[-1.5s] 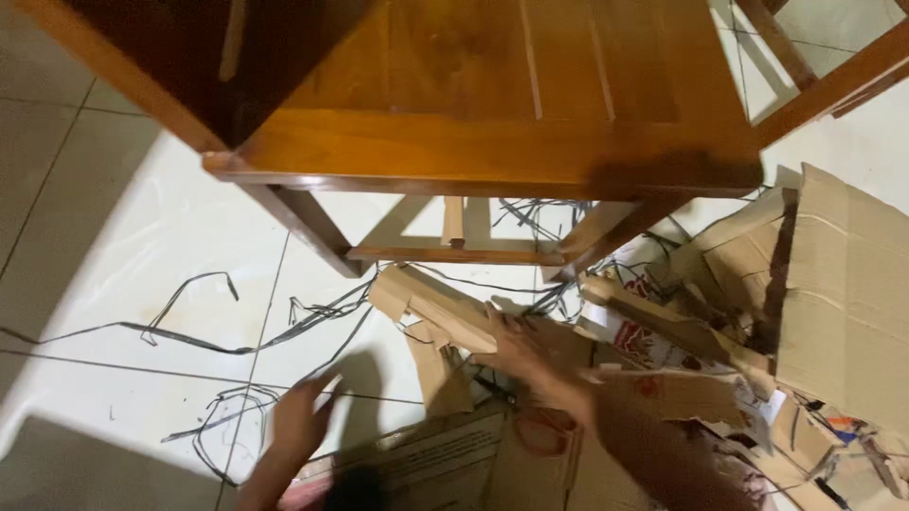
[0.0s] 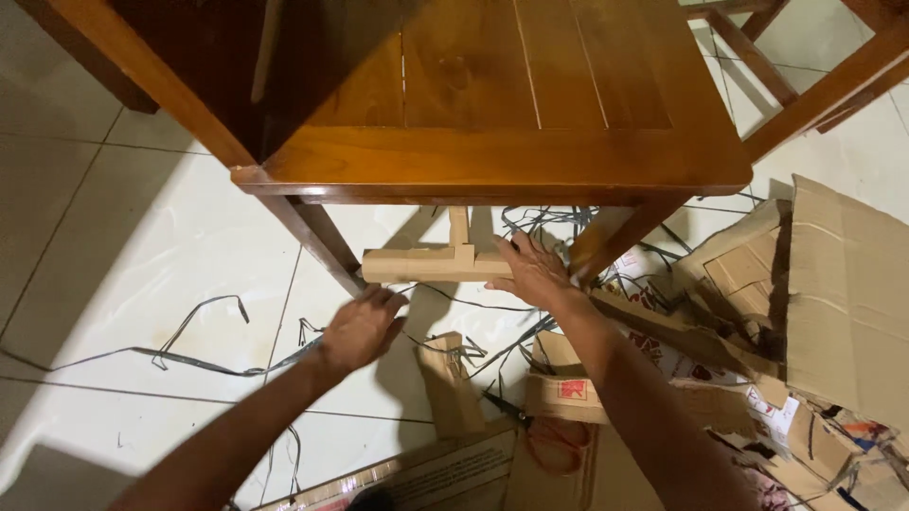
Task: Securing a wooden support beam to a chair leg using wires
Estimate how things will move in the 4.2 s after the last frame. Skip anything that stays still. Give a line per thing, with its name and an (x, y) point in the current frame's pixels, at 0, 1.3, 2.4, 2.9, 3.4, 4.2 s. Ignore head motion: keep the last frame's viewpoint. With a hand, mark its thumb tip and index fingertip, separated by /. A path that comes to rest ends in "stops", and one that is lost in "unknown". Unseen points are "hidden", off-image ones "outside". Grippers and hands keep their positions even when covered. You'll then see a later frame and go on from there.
cardboard strip with red print: (618, 402) (618, 402) (618, 402) (618, 402) (718, 377) hidden
left hand: (398, 322)/(402, 304) (424, 285)/(420, 258) (448, 279)/(440, 259) (446, 276)/(450, 247) (445, 274)/(451, 241) (446, 269)/(453, 237)
right hand: (492, 283)/(494, 243) (503, 282)/(505, 262) (490, 278)/(493, 254) (528, 347)/(512, 333) (565, 363)/(568, 354) (556, 308)/(567, 298)

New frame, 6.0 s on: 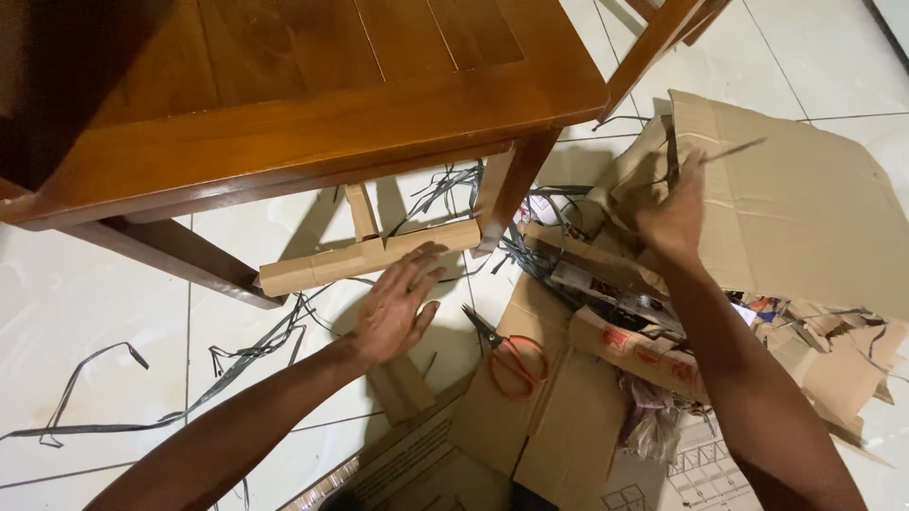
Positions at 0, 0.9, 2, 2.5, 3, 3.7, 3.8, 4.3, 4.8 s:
black plastic tie string: (706, 159) (457, 262) (451, 270) (441, 240) (443, 242) (444, 232) (444, 233) (449, 228) (447, 220)
left hand: (445, 304)/(449, 272) (424, 246)/(428, 232) (436, 250)/(436, 236) (432, 227)/(423, 228) (444, 223)/(440, 223) (438, 216)/(441, 223) (439, 216)/(443, 225) (441, 232)/(443, 235) (442, 245)/(446, 247)
right hand: (628, 189)/(689, 151) (449, 251)/(448, 264) (457, 253)/(459, 257) (448, 234)/(453, 247) (443, 239)/(451, 246) (445, 236)/(452, 251) (446, 239)/(450, 262) (458, 231)/(447, 236) (448, 214)/(446, 221)

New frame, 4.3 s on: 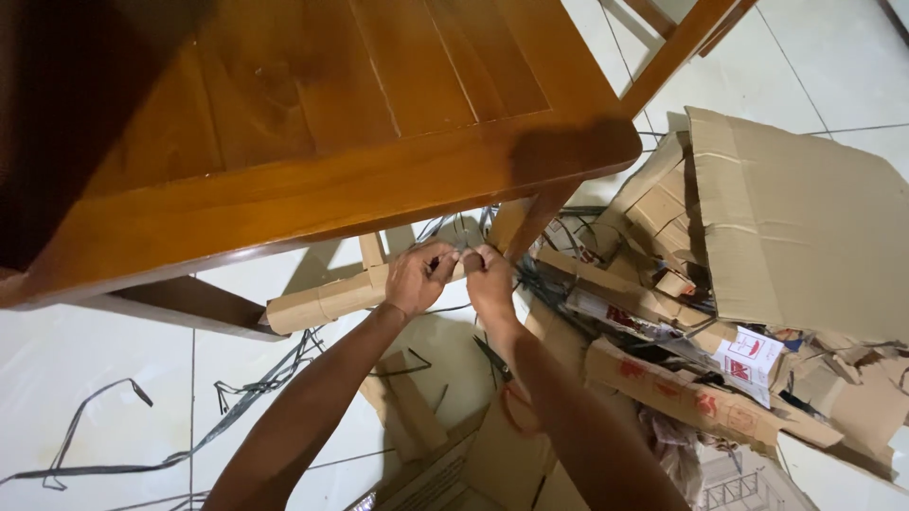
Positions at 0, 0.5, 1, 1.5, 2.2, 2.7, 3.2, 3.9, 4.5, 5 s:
black plastic tie string: (462, 253) (458, 243) (465, 263) stops
left hand: (453, 257)/(456, 261) (455, 271)/(459, 273) (453, 270)/(452, 272) (453, 264)/(451, 269) (454, 247)/(455, 257) (454, 237)/(454, 248) (463, 251)/(462, 261) (459, 267)/(465, 255) stops
right hand: (470, 255)/(459, 260) (459, 236)/(457, 242) (479, 258)/(467, 254) (473, 273)/(470, 275) (467, 292)/(466, 295) (466, 298)/(464, 298) (473, 288)/(471, 289) (459, 281)/(464, 269) (470, 278)/(466, 280) (470, 271)/(476, 271)

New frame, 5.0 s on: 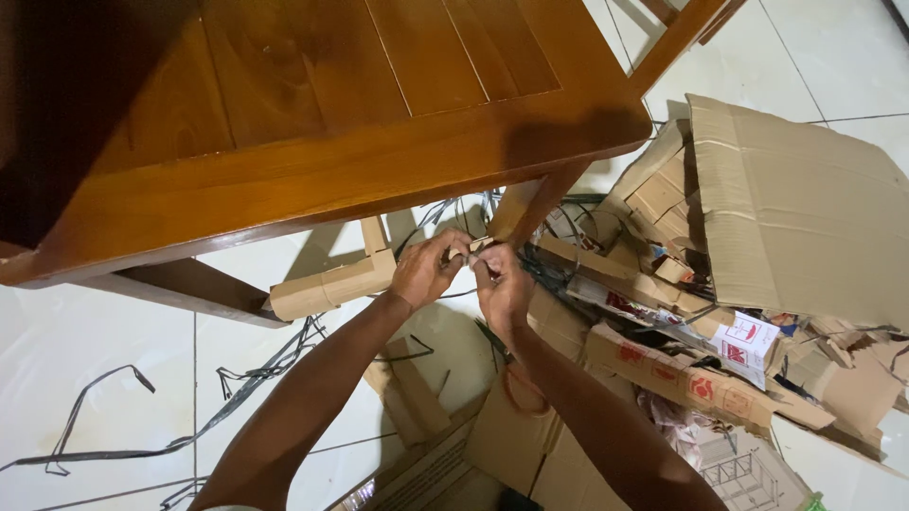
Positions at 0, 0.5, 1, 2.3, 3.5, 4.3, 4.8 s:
left hand: (463, 259)/(464, 251) (459, 255)/(466, 248) (472, 262)/(469, 253) (466, 248)/(469, 246) (467, 233)/(468, 237) (462, 231)/(467, 236) (466, 240)/(470, 237)
right hand: (474, 261)/(480, 260) (472, 264)/(467, 258) (474, 264)/(475, 262) (477, 277)/(471, 272) (472, 276)/(467, 280) (478, 276)/(469, 281) (466, 274)/(466, 259)

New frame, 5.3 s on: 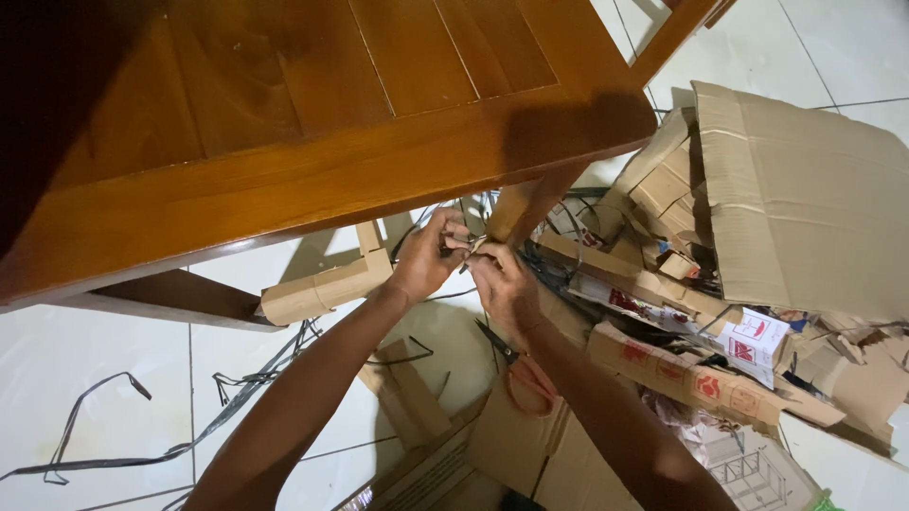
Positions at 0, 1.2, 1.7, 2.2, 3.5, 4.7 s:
left hand: (464, 256)/(462, 222) (460, 256)/(461, 252) stops

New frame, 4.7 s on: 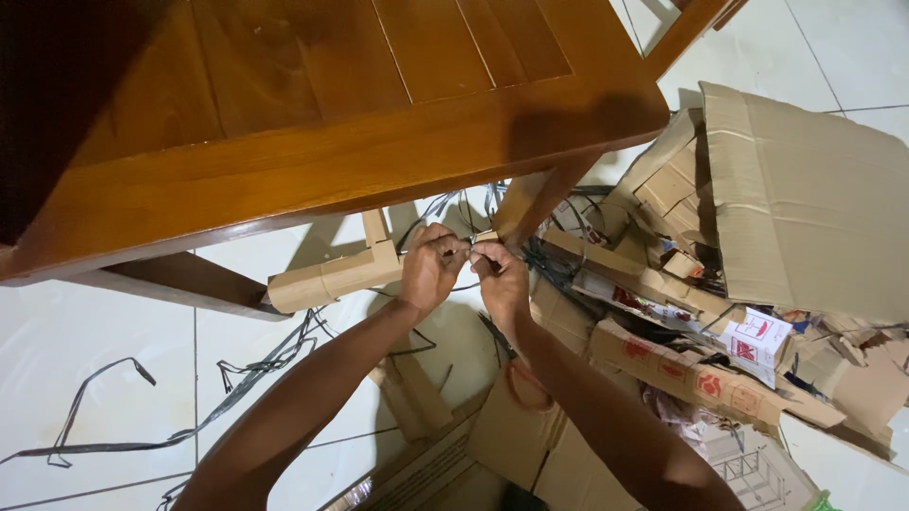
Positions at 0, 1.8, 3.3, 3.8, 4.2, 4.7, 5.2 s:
black plastic tie string: hidden hidden (486, 342) (445, 349) (471, 324) (455, 325) (449, 314)
left hand: (466, 253)/(467, 252) (466, 245)/(453, 247) (380, 376)/(386, 362) (425, 372)/(421, 367) (401, 348)/(413, 331) (366, 284)/(343, 255) (351, 287)/(346, 277)
right hand: (474, 260)/(472, 251) (472, 272)/(478, 272) (472, 371)/(475, 369) (456, 363)/(450, 358) (475, 318)/(464, 318) (462, 325)/(453, 324) (449, 310)/(444, 303)

